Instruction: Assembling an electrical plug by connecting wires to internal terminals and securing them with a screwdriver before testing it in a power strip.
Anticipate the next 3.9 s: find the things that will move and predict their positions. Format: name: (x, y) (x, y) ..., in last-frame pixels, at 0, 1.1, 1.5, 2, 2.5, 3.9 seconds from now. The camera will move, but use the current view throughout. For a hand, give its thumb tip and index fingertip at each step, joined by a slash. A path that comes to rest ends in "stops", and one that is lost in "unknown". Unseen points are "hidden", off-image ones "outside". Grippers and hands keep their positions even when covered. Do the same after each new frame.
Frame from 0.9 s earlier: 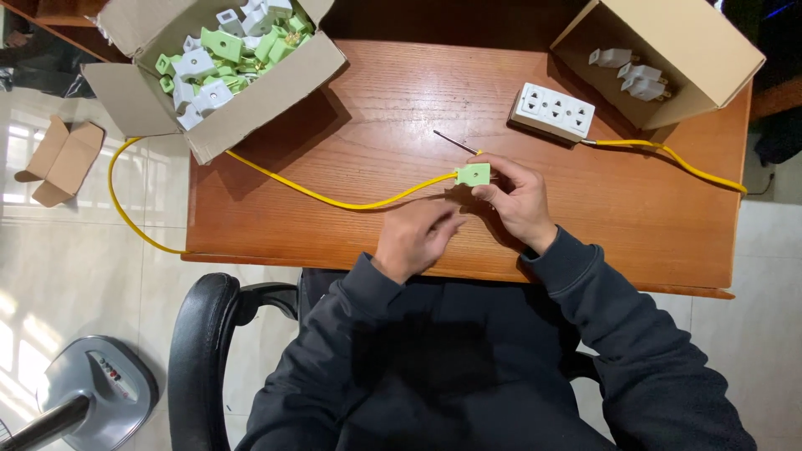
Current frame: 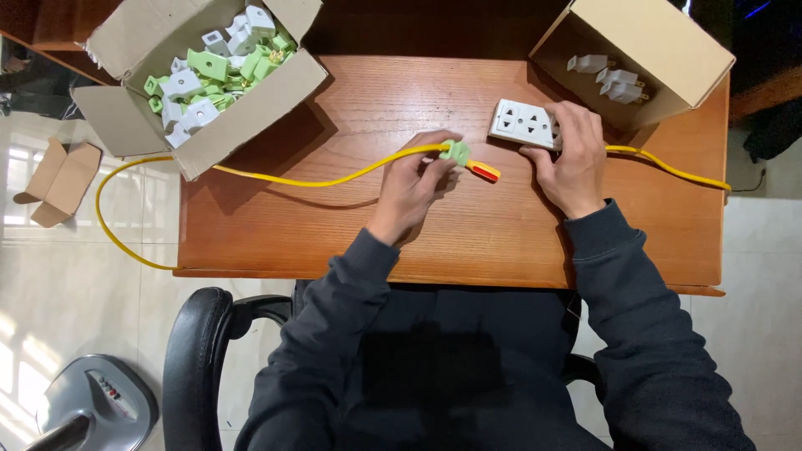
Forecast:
green plug with yellow cable: (455, 153) (469, 128) (444, 145) (432, 150) stops
white power strip: (536, 127) (494, 139) (469, 152) (460, 154) stops
left hand: (458, 161)/(462, 137) (473, 140)/(472, 118) (455, 166)/(452, 133) (438, 178)/(437, 123) (433, 177)/(428, 135) (434, 177)/(428, 135)
right hand: (520, 144)/(546, 104) (479, 160)/(499, 116) (462, 180)/(475, 132) (486, 179)/(504, 130) (489, 174)/(501, 134) (486, 173)/(504, 139)

